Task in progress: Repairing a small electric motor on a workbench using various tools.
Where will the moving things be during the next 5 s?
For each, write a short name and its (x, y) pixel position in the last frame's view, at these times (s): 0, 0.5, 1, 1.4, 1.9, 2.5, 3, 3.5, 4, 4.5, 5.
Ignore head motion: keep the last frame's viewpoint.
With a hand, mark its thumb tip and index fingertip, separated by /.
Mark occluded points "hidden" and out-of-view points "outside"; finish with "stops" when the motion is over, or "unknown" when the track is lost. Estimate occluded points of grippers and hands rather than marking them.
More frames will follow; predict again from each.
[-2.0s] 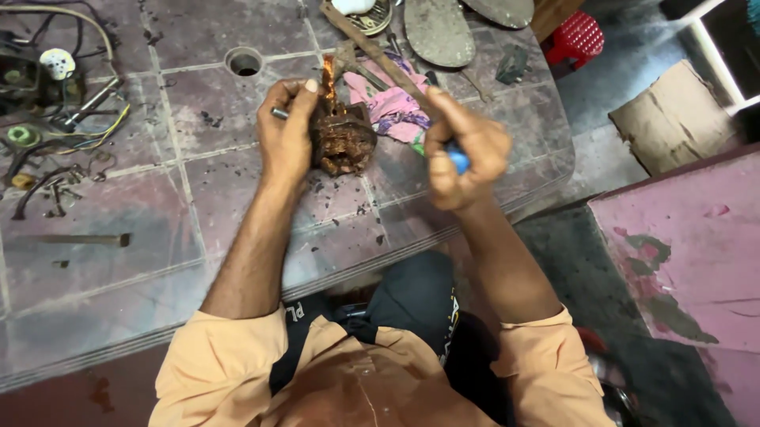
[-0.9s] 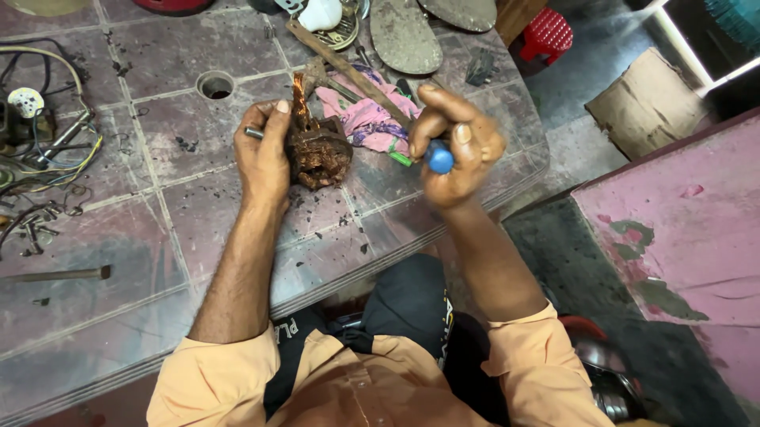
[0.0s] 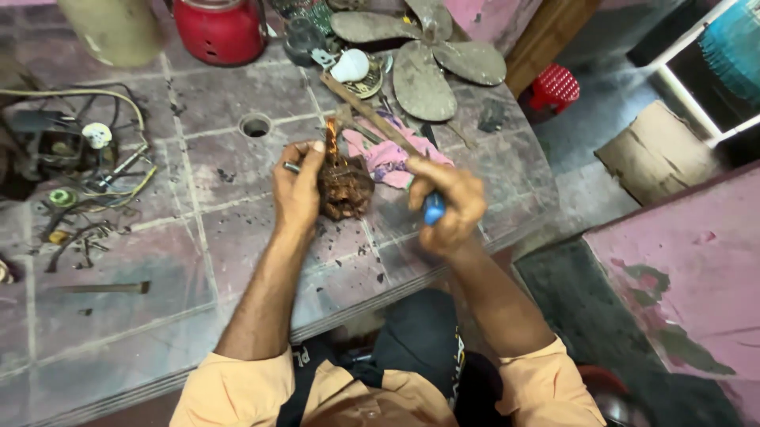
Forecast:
screwdriver with blue handle and yellow shaft: (433, 204) (418, 176) (418, 188) stops
left hand: (318, 147)/(320, 146) (309, 149)/(316, 149) (287, 163)/(249, 142) (351, 215)/(353, 184) (333, 215)/(329, 206) (336, 225)/(328, 195) (334, 227)/(335, 221) (338, 213)/(343, 194) (334, 221)/(338, 206) (327, 201)/(324, 193) (343, 219)/(338, 213)
right hand: (447, 193)/(417, 151) (374, 225)/(370, 202) (367, 228)/(372, 205) (351, 237)/(374, 203) (357, 228)/(363, 179) (356, 228)/(358, 181) stops

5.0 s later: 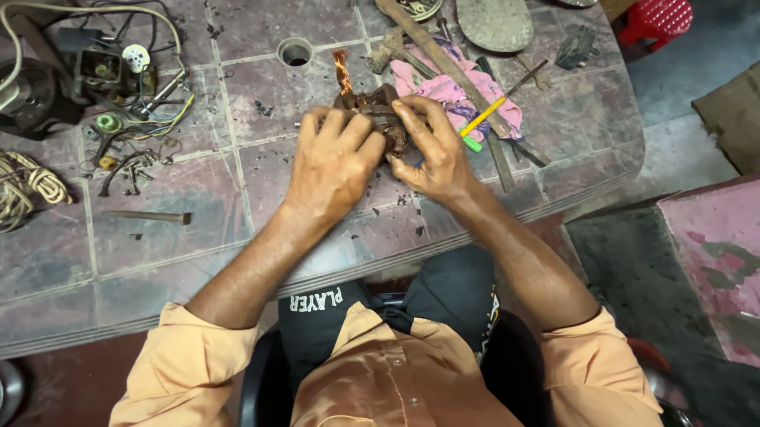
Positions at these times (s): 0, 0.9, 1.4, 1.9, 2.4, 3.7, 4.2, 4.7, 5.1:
small electric motor with copper windings: (375, 116) (374, 126) (378, 116) (379, 121) (383, 125) (387, 147) (384, 134) (384, 127) (388, 126)
left hand: (377, 150)/(373, 142) (355, 143)/(346, 129) (382, 157)/(376, 130) (364, 149)/(361, 139) (365, 160)/(363, 157) (383, 197)/(368, 201) (372, 169)/(360, 162) (352, 143)/(351, 130) (380, 162)/(375, 146)
right hand: (395, 157)/(397, 103) (394, 157)/(395, 106) (378, 159)/(401, 94) (388, 144)/(400, 98) (402, 129)/(399, 98) (415, 172)/(414, 113) (410, 159)/(413, 101) (405, 135)/(406, 97) (400, 136)/(413, 98)

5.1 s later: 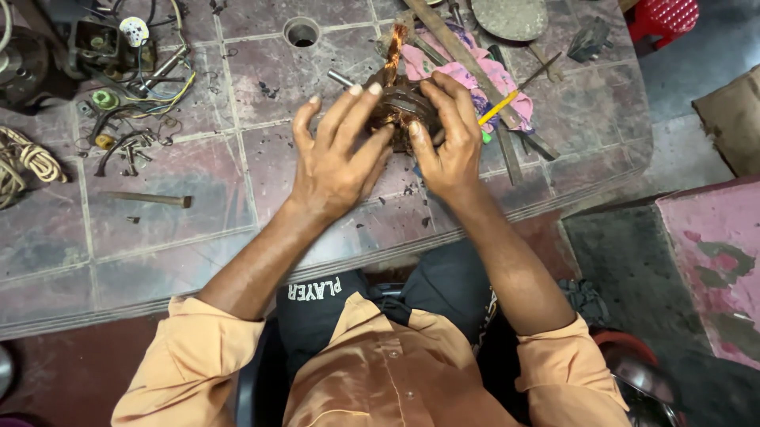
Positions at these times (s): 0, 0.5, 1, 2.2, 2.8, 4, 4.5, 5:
small electric motor with copper windings: (399, 111) (401, 111) (398, 110) (393, 112) (399, 110) (399, 128) (395, 120) (387, 105)
left hand: (389, 149)/(386, 131) (381, 122)/(375, 92) (375, 124)/(368, 103) (395, 143)/(373, 88) (379, 134)/(376, 126) (393, 141)/(360, 119) (381, 130)/(370, 111) (415, 167)/(395, 101)
right hand: (411, 122)/(426, 83) (381, 143)/(423, 93) (384, 137)/(414, 95) (397, 141)/(423, 95) (381, 149)/(424, 92) (430, 130)/(456, 123) (429, 121)/(479, 84) (387, 148)/(416, 90)

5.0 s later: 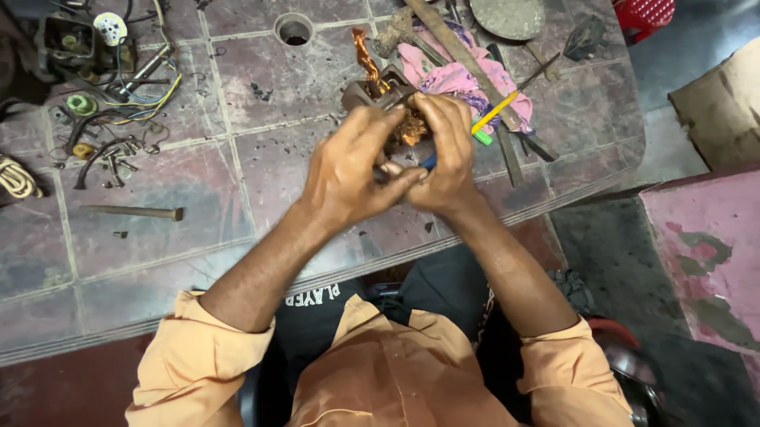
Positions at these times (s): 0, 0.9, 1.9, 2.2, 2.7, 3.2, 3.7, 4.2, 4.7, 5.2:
small electric motor with copper windings: (389, 110) (364, 109) (336, 117) (336, 119) (330, 114) (331, 107) (306, 97) (306, 103) (322, 107) (324, 82)
left hand: (419, 174)/(399, 106) (378, 129)/(344, 62) (323, 83)/(259, 24) (325, 86)/(275, 33) (334, 85)/(257, 43) (320, 70)/(301, 71) (264, 47)/(266, 53) (272, 63)/(281, 60) (289, 82)/(288, 41) (292, 66)/(259, 1)
right hand: (390, 154)/(419, 95) (378, 138)/(376, 103) (359, 87)/(353, 70) (345, 128)/(337, 43) (363, 109)/(356, 83) (340, 116)/(363, 124) (314, 110)/(320, 141) (308, 138)/(321, 161) (338, 124)/(353, 141) (346, 109)/(347, 140)

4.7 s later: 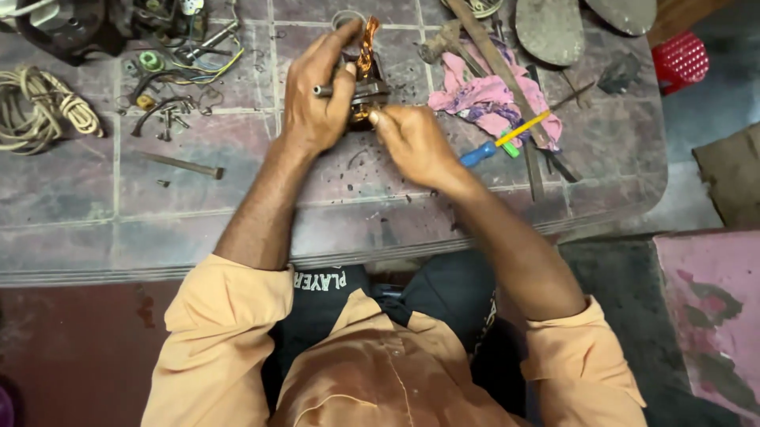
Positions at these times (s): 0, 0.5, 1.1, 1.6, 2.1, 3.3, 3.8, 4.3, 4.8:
small electric motor with copper windings: (365, 93) (369, 73) (381, 90) (383, 117) (366, 110) (369, 112) (367, 113) (367, 109) (376, 117)
left hand: (342, 63)/(349, 27) (344, 54)/outside (364, 56)/(360, 11) (388, 100)/(358, 31) (384, 116)/(347, 28) (372, 126)/(366, 74) (381, 137)/(372, 84) (383, 132)/(373, 80) (389, 142)/(376, 87)
right hand: (374, 113)/(384, 132) (383, 102)/(379, 130) (400, 122)/(412, 121) (380, 149)/(410, 117) (377, 125)/(366, 148) (393, 118)/(377, 69) (387, 119)/(393, 101) (383, 93)/(391, 82) (401, 129)/(405, 115)

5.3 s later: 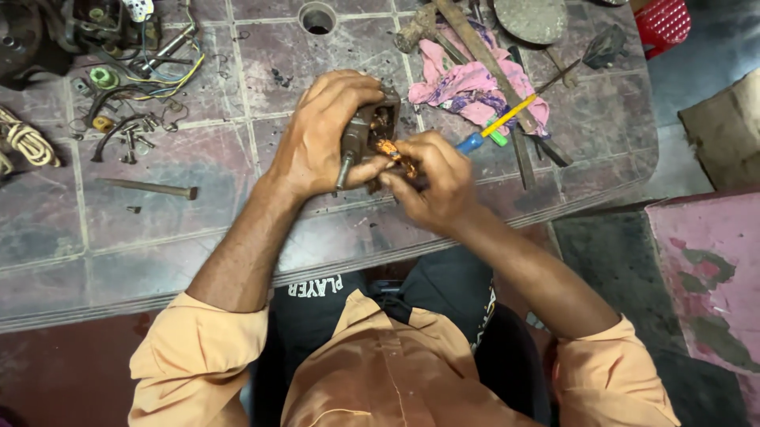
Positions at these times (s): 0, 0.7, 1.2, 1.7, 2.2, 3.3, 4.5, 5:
small electric motor with copper windings: (370, 130) (365, 123) (347, 120) (348, 122) (351, 129) (343, 119) (342, 107) (342, 105)
left hand: (384, 160)/(373, 95) (374, 203)/(362, 89) (320, 119)/(337, 80) (313, 113)/(340, 82) (334, 140)/(352, 89) (323, 102)/(332, 76) (386, 158)/(290, 40) (377, 126)/(296, 56)
right hand: (384, 170)/(400, 146) (379, 180)/(375, 150) (384, 187)/(387, 157) (384, 192)/(383, 170) (380, 195)/(378, 175) (353, 212)/(357, 163) (355, 127)/(368, 79) (356, 136)/(366, 86)

